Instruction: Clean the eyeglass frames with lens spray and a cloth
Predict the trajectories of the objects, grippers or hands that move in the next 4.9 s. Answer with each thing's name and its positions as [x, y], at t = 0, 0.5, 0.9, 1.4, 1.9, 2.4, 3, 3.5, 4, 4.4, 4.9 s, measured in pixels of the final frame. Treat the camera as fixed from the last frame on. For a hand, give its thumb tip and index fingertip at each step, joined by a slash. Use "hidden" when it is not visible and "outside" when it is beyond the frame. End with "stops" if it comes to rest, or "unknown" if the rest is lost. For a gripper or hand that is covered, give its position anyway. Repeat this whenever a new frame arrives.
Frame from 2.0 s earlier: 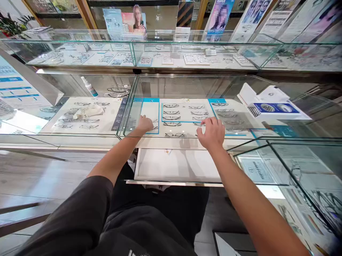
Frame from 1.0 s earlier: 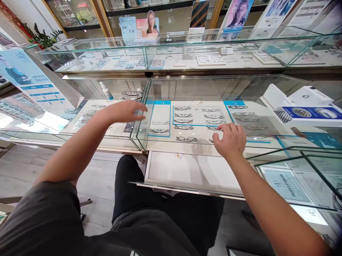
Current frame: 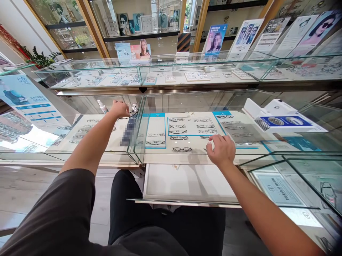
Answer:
black-rimmed eyeglasses: [131, 112] [159, 153] [175, 180] [184, 141] [165, 124] [161, 127] [160, 126] [159, 126] [159, 127] stops
left hand: [130, 116]/[127, 115] [147, 154]/[147, 153] [165, 177]/[166, 178] [178, 141]/[179, 142] [162, 125]/[163, 126] [158, 129]/[158, 129] [161, 125]/[159, 127] [163, 125]/[159, 125] unknown

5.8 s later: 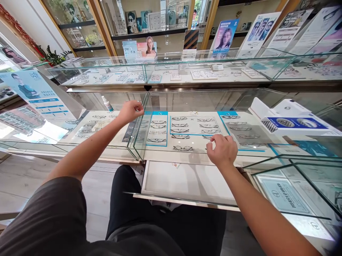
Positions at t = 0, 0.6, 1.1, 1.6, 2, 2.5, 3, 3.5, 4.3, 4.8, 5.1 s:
thin metal eyeglasses: hidden [135, 103] [137, 104] [158, 140] [178, 167] [175, 122] [162, 117] stops
left hand: [142, 112]/[142, 113] [134, 105]/[134, 104] [139, 105]/[137, 102] [160, 156]/[164, 144] [176, 179]/[174, 171] [178, 124]/[175, 118] [166, 114]/[162, 118] [165, 115]/[162, 119] [193, 159]/[183, 160] [145, 238]/[131, 211] [150, 242]/[158, 203]

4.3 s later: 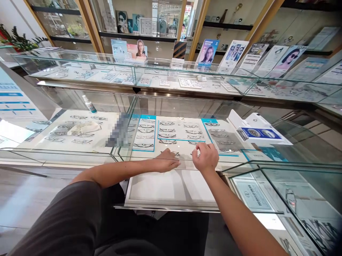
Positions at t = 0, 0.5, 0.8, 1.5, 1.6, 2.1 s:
white drawer: [171, 188] [171, 188] [175, 190] [174, 180] [174, 175] [172, 171]
left hand: [179, 165]/[170, 166] outside/[111, 231] outside/[143, 215] [144, 208]/[146, 181] [145, 198]/[146, 174] [147, 186]/[145, 163]
right hand: [196, 149]/[196, 150] [196, 148]/[196, 149] [196, 147]/[196, 148] [175, 151]/[182, 141] [173, 152]/[182, 141] [168, 160]/[181, 141]

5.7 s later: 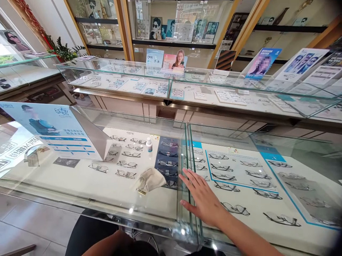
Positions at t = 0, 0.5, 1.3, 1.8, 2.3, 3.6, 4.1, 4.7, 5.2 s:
light blue advertising sign: [58, 132] [58, 132] [64, 129] [59, 6] [299, 161] [286, 168] stops
right hand: [181, 200]/[178, 176] [182, 196]/[179, 174] [192, 179]/[195, 173] [194, 179]/[197, 176] [196, 179]/[197, 186] [201, 181]/[202, 189] [202, 182]/[203, 195] [201, 182]/[205, 197] [204, 182]/[207, 195]

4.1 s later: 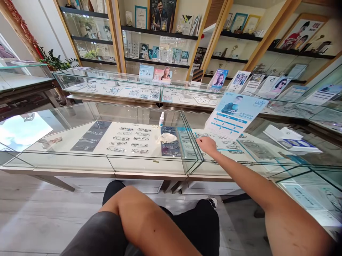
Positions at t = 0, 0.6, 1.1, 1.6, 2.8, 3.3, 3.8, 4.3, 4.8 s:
white drawer with small packets: hidden hidden [151, 178] [151, 178] [149, 189] stops

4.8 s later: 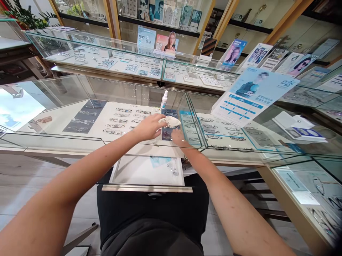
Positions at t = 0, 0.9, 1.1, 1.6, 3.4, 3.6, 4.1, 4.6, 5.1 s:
cream cleaning cloth: [170, 122] [96, 104] stops
two pairs of thin-rimmed eyeglasses: [170, 134] [135, 167] [153, 135] [167, 130] [172, 134] stops
dark thin-framed eyeglasses: hidden [170, 125] [170, 125] [170, 125] [170, 125] [170, 124] [169, 120] [167, 118] [166, 117]
left hand: [159, 130]/[165, 127] [99, 116]/[94, 109] stops
right hand: [171, 137]/[172, 136] [147, 164]/[147, 167] [163, 139]/[163, 142] [174, 132]/[173, 134] [169, 124]/[169, 120] [174, 125]/[172, 123] [170, 123]/[172, 119] [167, 120]/[169, 119] [166, 120]/[168, 121]

